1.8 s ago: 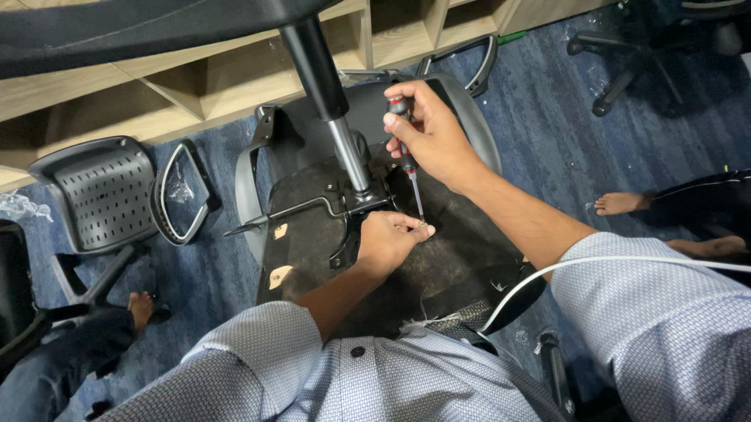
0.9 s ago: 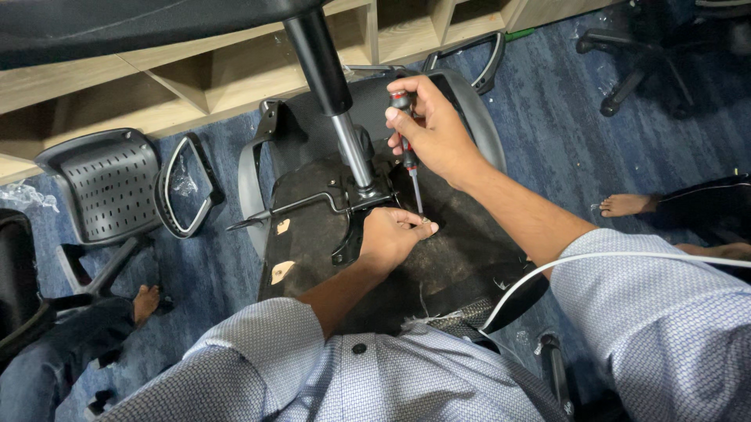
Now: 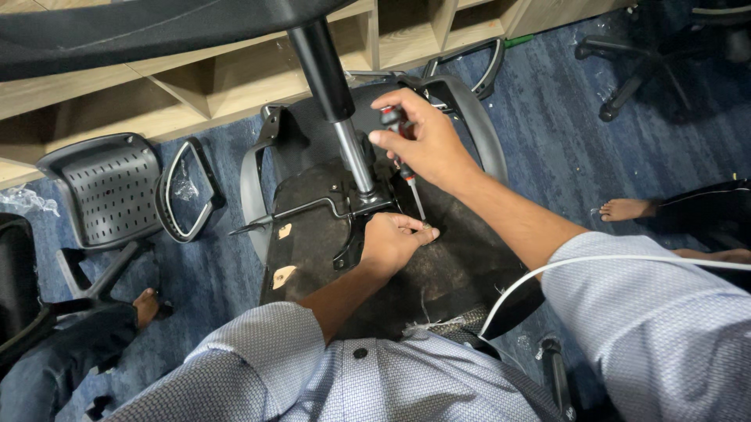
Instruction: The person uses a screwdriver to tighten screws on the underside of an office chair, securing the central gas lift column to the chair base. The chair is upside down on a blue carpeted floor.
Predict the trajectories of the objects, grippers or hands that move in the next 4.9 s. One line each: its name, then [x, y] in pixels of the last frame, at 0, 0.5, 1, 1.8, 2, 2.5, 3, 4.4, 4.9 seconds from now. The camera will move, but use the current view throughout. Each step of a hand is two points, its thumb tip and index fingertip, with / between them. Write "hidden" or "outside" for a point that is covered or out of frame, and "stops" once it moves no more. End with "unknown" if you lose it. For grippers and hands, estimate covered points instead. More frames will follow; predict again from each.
left hand: [434, 235]/[421, 233] [401, 242]/[386, 228] [353, 236]/[339, 241] [348, 236]/[340, 244] [347, 236]/[339, 244] [348, 234]/[338, 242] [350, 231]/[357, 214] [423, 235]/[394, 223] [424, 239]/[406, 228]
right hand: [372, 138]/[372, 107] [375, 141]/[366, 115] [375, 136]/[369, 109] [379, 133]/[375, 104] [391, 135]/[380, 101] [376, 143]/[370, 107] [379, 144]/[375, 110] [389, 137]/[382, 105] [393, 135]/[388, 101]

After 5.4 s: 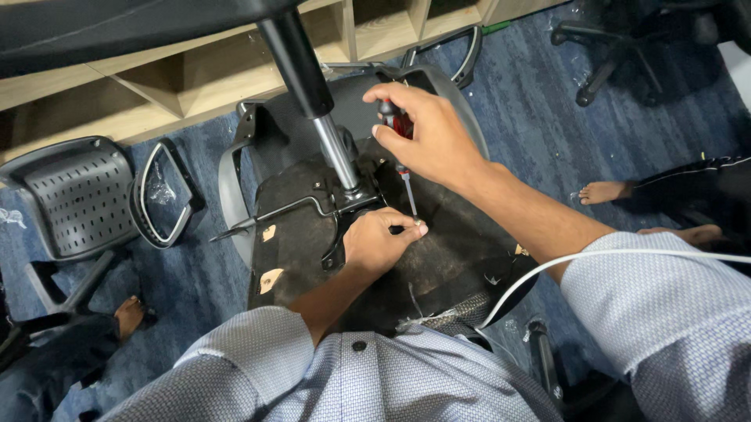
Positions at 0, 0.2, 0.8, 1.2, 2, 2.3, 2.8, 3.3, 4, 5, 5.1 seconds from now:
right hand: [378, 134]/[371, 99] [384, 132]/[381, 90] [377, 140]/[374, 108] [377, 131]/[370, 99] [373, 121]/[371, 85] [364, 128]/[373, 86] [363, 126]/[370, 94] [362, 121]/[357, 99] [371, 134]/[383, 106] [371, 134]/[371, 104] [365, 139]/[369, 109]

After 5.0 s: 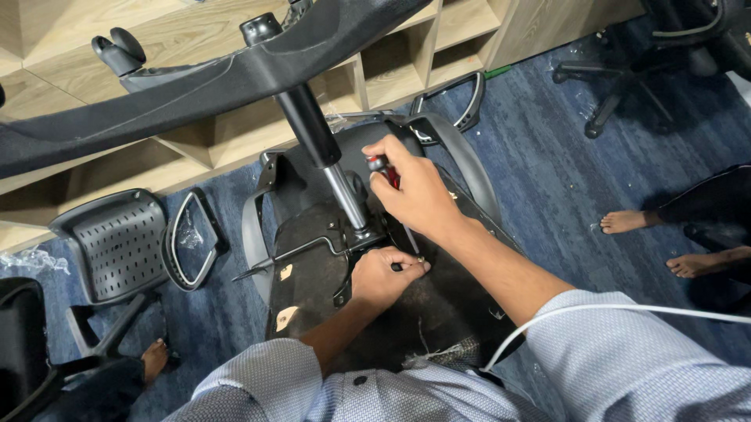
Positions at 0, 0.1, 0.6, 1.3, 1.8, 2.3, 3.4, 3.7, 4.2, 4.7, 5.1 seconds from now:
right hand: [373, 178]/[372, 153] [368, 183]/[370, 157] [368, 184]/[370, 155] [377, 171]/[370, 152] [373, 171]/[369, 149] [373, 170]/[379, 146] [370, 160]/[369, 146] [364, 168]/[372, 154] [372, 160]/[372, 147] stops

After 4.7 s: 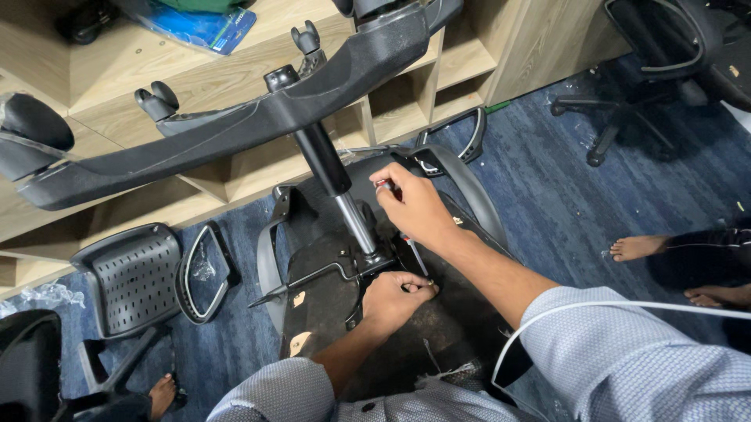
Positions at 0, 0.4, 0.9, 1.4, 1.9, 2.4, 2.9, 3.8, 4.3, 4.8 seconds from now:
right hand: [376, 191]/[374, 181] [379, 189]/[372, 176] [373, 196]/[371, 180] [372, 198]/[367, 181] [365, 206]/[372, 185] [370, 205]/[381, 185] [375, 203]/[388, 187] [370, 209]/[374, 184] [373, 207]/[380, 184] [375, 195]/[380, 182]

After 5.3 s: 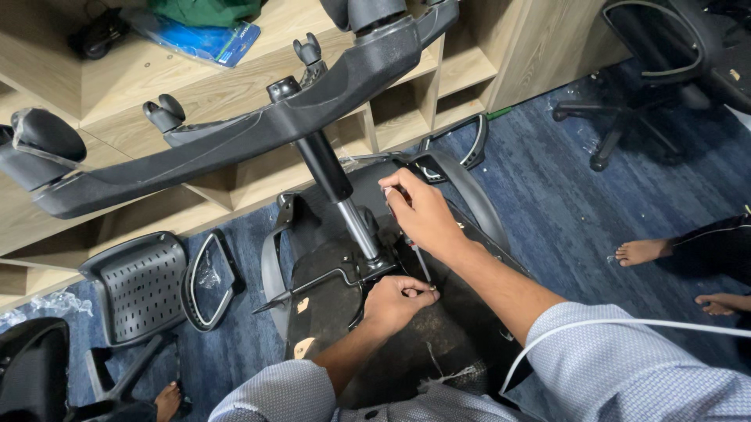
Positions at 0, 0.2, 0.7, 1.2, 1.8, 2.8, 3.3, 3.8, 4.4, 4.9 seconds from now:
right hand: [386, 196]/[381, 188] [377, 204]/[384, 190] [375, 203]/[385, 191] [367, 205]/[371, 194] [375, 201]/[375, 190] [383, 196]/[391, 186] stops

